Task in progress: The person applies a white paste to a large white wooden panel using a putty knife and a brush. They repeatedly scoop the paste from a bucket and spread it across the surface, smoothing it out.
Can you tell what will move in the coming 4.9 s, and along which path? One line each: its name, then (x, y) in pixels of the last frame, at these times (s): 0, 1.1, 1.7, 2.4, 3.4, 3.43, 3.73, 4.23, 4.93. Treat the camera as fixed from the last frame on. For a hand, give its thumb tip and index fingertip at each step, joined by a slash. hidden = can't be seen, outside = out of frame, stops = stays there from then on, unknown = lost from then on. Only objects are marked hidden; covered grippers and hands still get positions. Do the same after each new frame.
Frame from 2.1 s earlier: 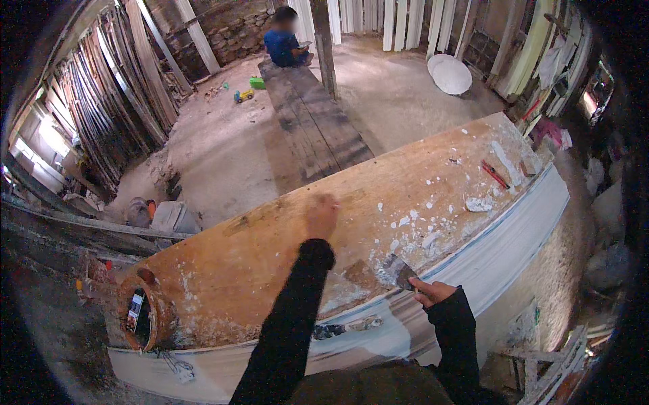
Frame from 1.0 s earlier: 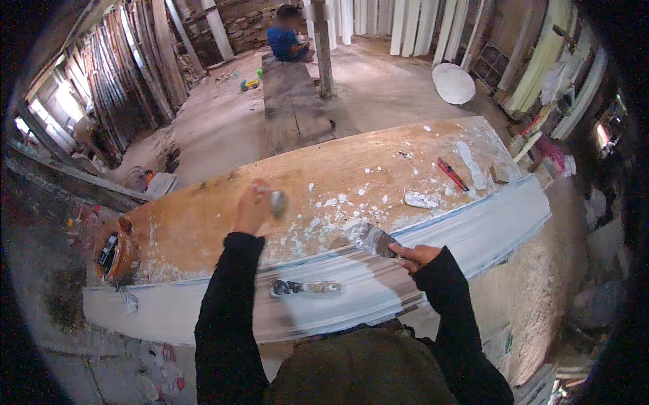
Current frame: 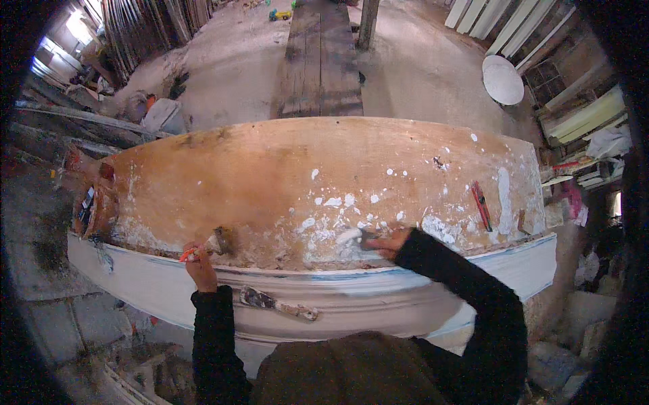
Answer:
orange-handled paintbrush: (210, 245) (208, 247) (207, 246) (209, 247) (205, 235) (205, 235) (305, 225) (206, 237) (211, 248)
wide metal putty knife: (362, 240) (336, 245) (337, 244) (317, 247) (319, 244) (323, 244) (369, 206) (304, 243) (300, 239)
left hand: (201, 248)/(201, 246) (196, 251)/(196, 245) (196, 250)/(198, 246) (202, 248)/(203, 244) (204, 232)/(206, 231) (205, 231)/(209, 230) (303, 231)/(296, 222) (200, 235)/(203, 234) (203, 250)/(206, 247)
right hand: (387, 254)/(375, 244) (358, 252)/(343, 245) (348, 250)/(336, 239) (321, 249)/(312, 238) (340, 251)/(329, 245) (344, 249)/(332, 244) (394, 230)/(388, 214) (323, 253)/(313, 240) (315, 256)/(312, 240)

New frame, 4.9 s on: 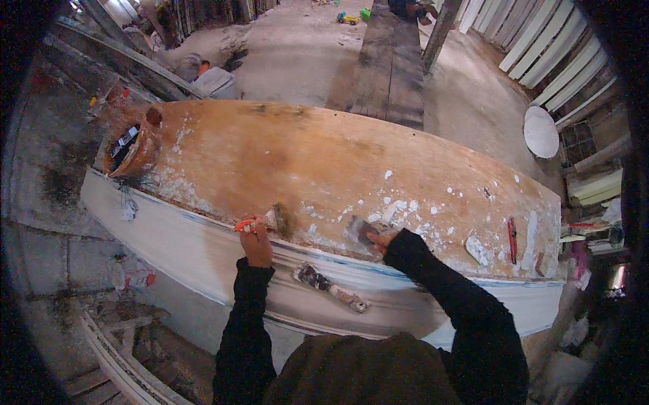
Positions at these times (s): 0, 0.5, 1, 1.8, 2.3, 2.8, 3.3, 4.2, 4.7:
orange-handled paintbrush: (266, 221) (269, 220) (265, 222) (265, 197) (356, 206) (311, 198) (281, 212) (287, 207) (309, 194)
wide metal putty knife: (363, 232) (332, 229) (320, 214) (343, 206) (451, 232) (366, 228) (359, 207) (398, 204) (401, 182)
left hand: (257, 220)/(259, 218) (261, 218)/(263, 217) (256, 220)/(258, 218) (263, 197)/(263, 194) (354, 206)/(352, 200) (314, 196)/(310, 193) (277, 211)/(277, 211) (281, 201)/(279, 199) (308, 188)/(306, 187)
right hand: (376, 250)/(373, 236) (340, 241)/(340, 233) (330, 233)/(328, 225) (353, 225)/(347, 216) (455, 260)/(454, 246) (372, 253)/(372, 230) (369, 243)/(370, 221) (396, 226)/(396, 219) (391, 200)/(392, 188)

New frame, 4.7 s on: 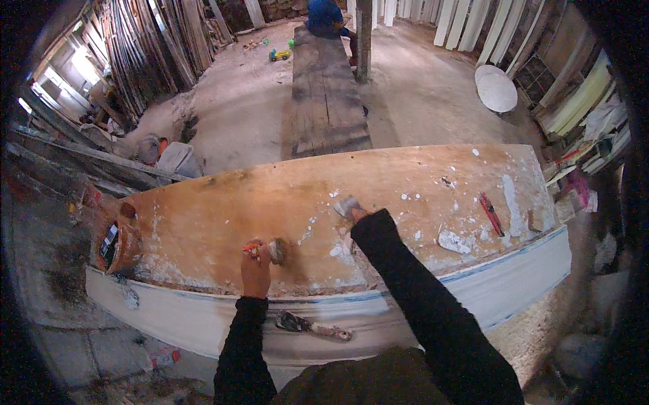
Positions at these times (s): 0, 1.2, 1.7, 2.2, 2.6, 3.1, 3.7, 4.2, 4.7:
orange-handled paintbrush: (267, 251) (373, 221) (339, 191) (319, 194) (271, 211) (380, 203) (370, 252) stops
wide metal putty knife: (349, 210) (429, 217) (424, 255) (484, 203) (522, 208) (559, 238) (500, 202) (499, 203) (517, 251)
red utility knife: (491, 214) (491, 214) (491, 214) (480, 210) (504, 224) (531, 242) (557, 261) stops
long white dried plaster strip: (512, 205) (512, 205) (512, 205) (512, 205) (512, 205) (512, 205) (512, 205) (515, 194) (536, 245)
left hand: (262, 247)/(263, 246) (362, 226)/(354, 220) (341, 194)/(336, 187) (318, 196)/(318, 192) (275, 207)/(275, 204) (373, 199)/(373, 198) (378, 273)/(383, 265) (441, 247)/(446, 232) (473, 232)/(469, 223)
right hand: (345, 230)/(343, 218) (440, 247)/(436, 229) (431, 280)/(438, 255) (485, 205)/(493, 197) (524, 208)/(531, 203) (554, 249)/(558, 251) (507, 211)/(517, 206) (503, 212)/(517, 208) (511, 258)/(518, 242)

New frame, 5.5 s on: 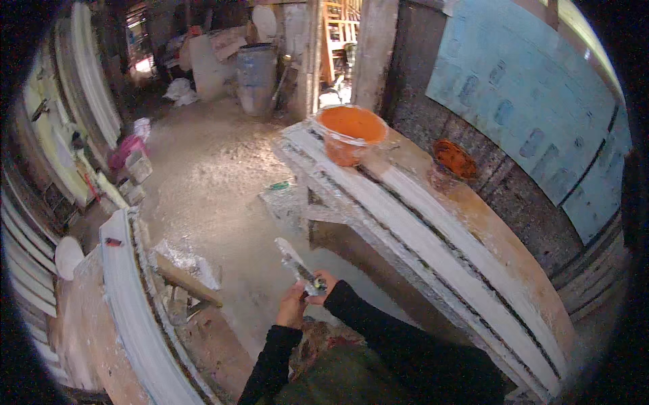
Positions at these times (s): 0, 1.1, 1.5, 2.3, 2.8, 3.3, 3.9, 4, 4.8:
wide metal putty knife: (304, 275) (443, 235) (314, 233) (145, 386) (145, 392) (156, 389) outside (151, 399) outside
long white dried plaster strip: (290, 254) (427, 217) hidden hidden hidden hidden hidden hidden hidden
left hand: (300, 284)/(308, 283) (407, 226)/(403, 218) (227, 314)/(223, 307) outside outside outside outside outside outside
right hand: (307, 301)/(314, 277) (441, 250)/(450, 238) (320, 247)/(316, 227) (153, 378)/(149, 381) (146, 382)/(147, 383) (158, 386)/(160, 383) (154, 398)/(151, 399) (155, 394)/(151, 396) (166, 403)/(162, 404)

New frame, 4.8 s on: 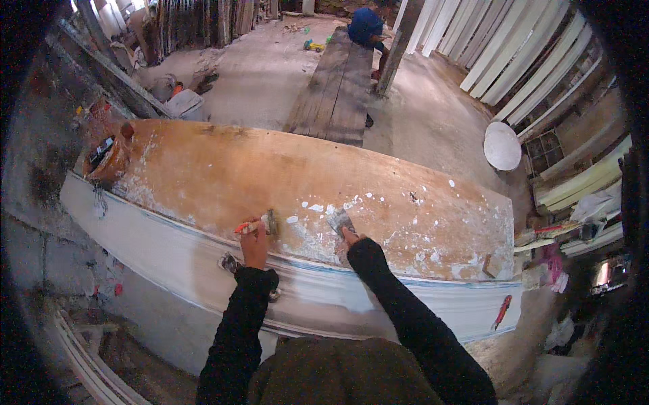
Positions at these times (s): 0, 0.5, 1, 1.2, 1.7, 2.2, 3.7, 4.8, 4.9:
wide metal putty knife: (341, 223) (337, 218) (346, 222) (348, 226) (352, 211) (339, 218) (322, 231) (325, 242) (325, 242)
right hand: (348, 244)/(349, 231) (344, 236)/(342, 220) (350, 244)/(347, 228) (356, 247)/(353, 232) (355, 236)/(352, 220) (346, 234)/(341, 219) (325, 240)/(321, 229) (339, 256)/(328, 244) (338, 256)/(330, 245)

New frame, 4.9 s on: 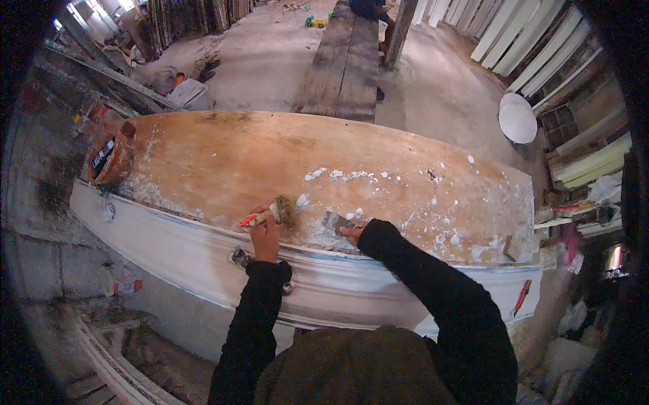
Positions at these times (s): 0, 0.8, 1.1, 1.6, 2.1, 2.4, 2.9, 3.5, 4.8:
orange-handled paintbrush: (270, 213) (318, 211) (368, 204) (363, 220) (274, 182) (394, 217) (276, 174) (278, 187) (293, 177)
wide metal putty knife: (338, 225) (420, 223) (431, 234) (423, 235) (419, 233) (421, 236) (376, 224) (355, 215) (353, 203)
left hand: (270, 215)/(269, 212) (325, 215)/(319, 208) (371, 207)/(365, 200) (360, 229)/(360, 219) (287, 185)/(283, 178) (390, 221)/(384, 216) (282, 172)/(279, 173) (281, 189)/(278, 188) (302, 178)/(300, 175)
right hand: (353, 238)/(343, 228) (421, 244)/(416, 233) (437, 260)/(437, 244) (425, 265)/(424, 247) (429, 263)/(425, 245) (428, 266)/(426, 249) (385, 243)/(381, 232) (363, 238)/(365, 225) (360, 219)/(362, 210)

